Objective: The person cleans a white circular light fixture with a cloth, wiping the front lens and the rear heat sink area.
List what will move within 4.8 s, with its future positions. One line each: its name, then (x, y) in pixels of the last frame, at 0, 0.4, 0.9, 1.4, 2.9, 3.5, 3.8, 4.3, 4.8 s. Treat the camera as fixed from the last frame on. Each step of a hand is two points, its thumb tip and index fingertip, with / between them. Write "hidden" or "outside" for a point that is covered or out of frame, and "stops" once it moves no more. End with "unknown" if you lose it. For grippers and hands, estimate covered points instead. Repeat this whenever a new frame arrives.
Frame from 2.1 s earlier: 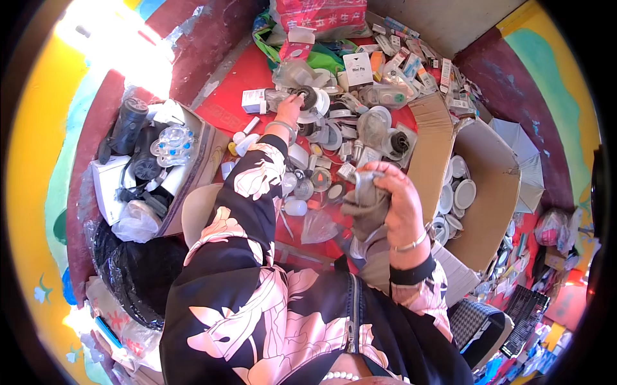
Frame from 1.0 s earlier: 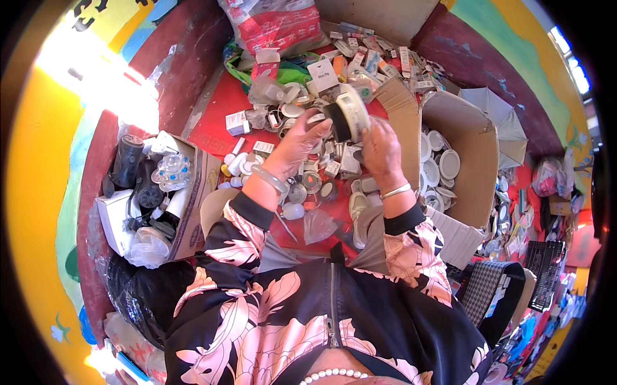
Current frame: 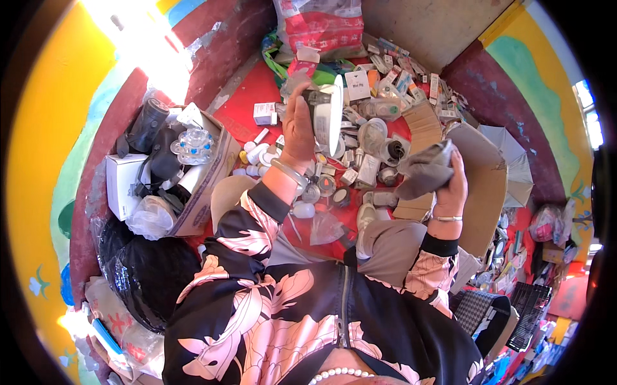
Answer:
white round light fixture with black heat sink: (327, 117) (326, 119) (326, 123) (356, 134) (337, 127) (342, 124) (350, 140) (344, 128) (329, 116)
grey cleaning cloth: (425, 170) (400, 159) (349, 115) (342, 123) (359, 130) (332, 131) (362, 138) (331, 127) (351, 135)
left hand: (299, 99)/(316, 85) (296, 103)/(322, 95) (320, 107)/(341, 98) (322, 127)/(340, 118) (340, 124)/(332, 109) (311, 115)/(335, 111) (358, 141)/(354, 114) (318, 125)/(337, 117) (328, 120)/(322, 99)
right hand: (452, 153)/(444, 145) (445, 137)/(436, 129) (367, 135)/(361, 101) (324, 176)/(328, 130) (349, 152)/(359, 124) (326, 171)/(321, 137) (367, 133)/(382, 107) (322, 165)/(325, 129) (365, 139)/(368, 124)

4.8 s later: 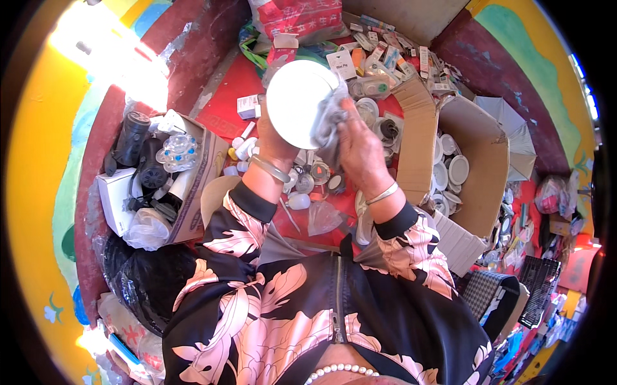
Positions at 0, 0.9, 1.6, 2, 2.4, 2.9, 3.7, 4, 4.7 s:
white round light fixture with black heat sink: (304, 105) (323, 124) (324, 109) (318, 115) (283, 93) (294, 94) (326, 87) (334, 95) (320, 89)
grey cleaning cloth: (330, 122) (335, 81) (300, 116) (337, 100) (366, 138) (324, 100) (354, 114) (367, 97) (347, 114)
left hand: (303, 109)/(294, 88) (323, 115)/(319, 94) (299, 110)/(313, 95) (311, 106)/(311, 89) (262, 90)/(274, 74) (272, 88)/(298, 76) (334, 114)/(307, 81) (344, 129)/(316, 87) (294, 89)/(303, 87)
right hand: (345, 125)/(347, 108) (332, 90)/(339, 67) (298, 152)/(287, 118) (337, 107)/(339, 84) (367, 116)/(369, 109) (338, 108)/(345, 73) (357, 108)/(364, 86) (364, 101)/(370, 84) (346, 117)/(349, 93)

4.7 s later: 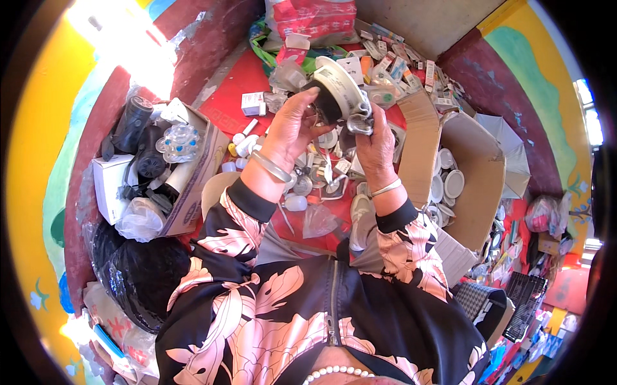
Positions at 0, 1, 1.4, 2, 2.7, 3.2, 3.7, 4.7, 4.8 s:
white round light fixture with black heat sink: (336, 93) (341, 104) (334, 98) (334, 96) (344, 101) (326, 88) (340, 95) (378, 94) (387, 92)
grey cleaning cloth: (360, 121) (391, 93) (355, 95) (351, 111) (372, 105) (371, 114) (362, 119) (408, 120) (412, 123)
left hand: (313, 91)/(320, 90) (341, 111)/(327, 99) (344, 116)/(330, 96) (325, 100)/(330, 99) (357, 123)/(338, 97) (299, 84)/(313, 92) (319, 94)/(328, 94) (358, 132)/(346, 119) (348, 128)/(339, 128)
right hand: (359, 124)/(364, 101) (379, 105)/(388, 84) (357, 112)/(375, 79) (349, 127)/(376, 95) (369, 123)/(388, 90) (379, 118)/(380, 99) (365, 128)/(368, 109) (411, 111)/(411, 98) (415, 114)/(419, 101)

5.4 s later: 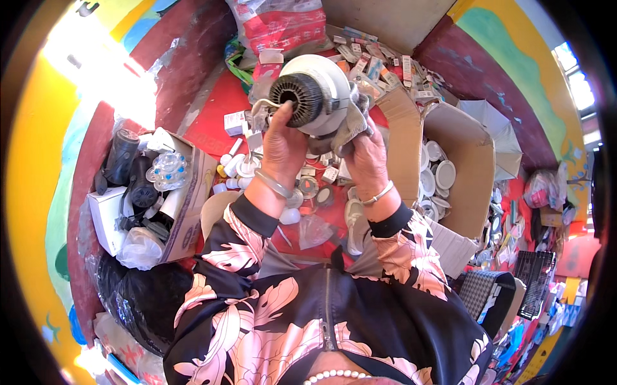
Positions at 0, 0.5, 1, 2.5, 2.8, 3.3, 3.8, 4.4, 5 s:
white round light fixture with black heat sink: (310, 96) (317, 103) (330, 114) (341, 136) (337, 130) (333, 136) (302, 104) (312, 107) (332, 125)
grey cleaning cloth: (349, 126) (366, 117) (362, 144) (388, 134) (416, 113) (353, 123) (358, 125) (348, 115) (370, 125)
left hand: (288, 104)/(300, 91) (312, 126)/(297, 93) (323, 133)/(310, 100) (332, 157)/(318, 115) (328, 148)/(316, 111) (333, 149)/(324, 119) (285, 110)/(288, 95) (299, 115)/(305, 100) (329, 146)/(314, 108)
right hand: (354, 124)/(350, 105) (375, 116)/(367, 102) (359, 135)/(352, 122) (388, 135)/(380, 117) (441, 116)/(439, 96) (359, 135)/(354, 109) (384, 132)/(383, 112) (355, 131)/(353, 105) (375, 134)/(375, 115)

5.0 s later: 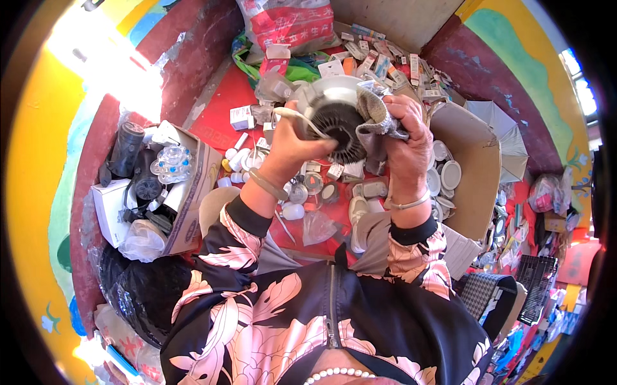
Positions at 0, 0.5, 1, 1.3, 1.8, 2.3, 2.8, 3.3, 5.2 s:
white round light fixture with black heat sink: (336, 120) (346, 139) (329, 111) (339, 136) (309, 96) (313, 106) (312, 108) (309, 105) (301, 99)
grey cleaning cloth: (375, 120) (356, 122) (372, 116) (359, 121) (390, 122) (337, 110) (364, 104) (327, 123) (330, 148)
left hand: (332, 141)/(319, 103) (345, 161)/(329, 116) (332, 139)/(303, 98) (349, 167)/(328, 117) (297, 106)/(294, 89) (312, 109)/(313, 96) (302, 105)/(307, 95) (299, 105)/(307, 100) (299, 103)/(294, 94)
right hand: (380, 130)/(379, 110) (379, 133)/(368, 113) (378, 128)/(372, 98) (376, 139)/(356, 114) (407, 111)/(402, 94) (355, 126)/(351, 89) (372, 112)/(375, 92) (335, 127)/(340, 99) (330, 120)/(333, 112)

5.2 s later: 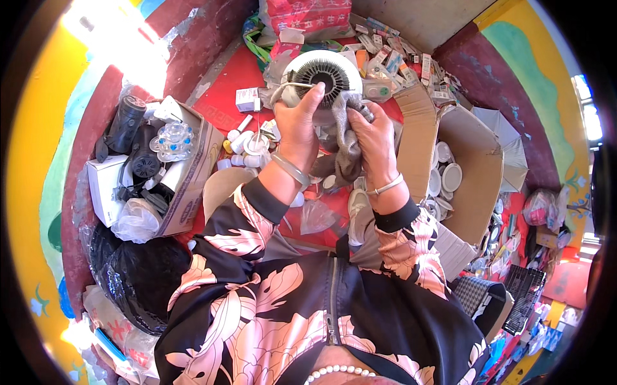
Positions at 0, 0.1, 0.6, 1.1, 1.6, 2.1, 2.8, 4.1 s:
white round light fixture with black heat sink: (323, 85) (323, 86) (325, 88) (318, 83) (334, 94) (307, 249) (309, 300) (309, 300)
grey cleaning cloth: (344, 138) (346, 141) (337, 150) (355, 138) (375, 157) (393, 291) (356, 311) (353, 306)
left hand: (321, 88)/(315, 79) (323, 89)/(316, 80) (330, 93)/(317, 82) (313, 84)/(311, 74) (330, 103)/(320, 82) (300, 266)/(301, 207) (322, 309)/(331, 279) (319, 285)/(343, 282)
right hand: (348, 110)/(350, 102) (348, 109)/(352, 102) (337, 119)/(333, 116) (357, 123)/(358, 98) (377, 151)/(380, 96) (403, 278)/(409, 254) (363, 298)/(339, 276) (360, 287)/(337, 283)

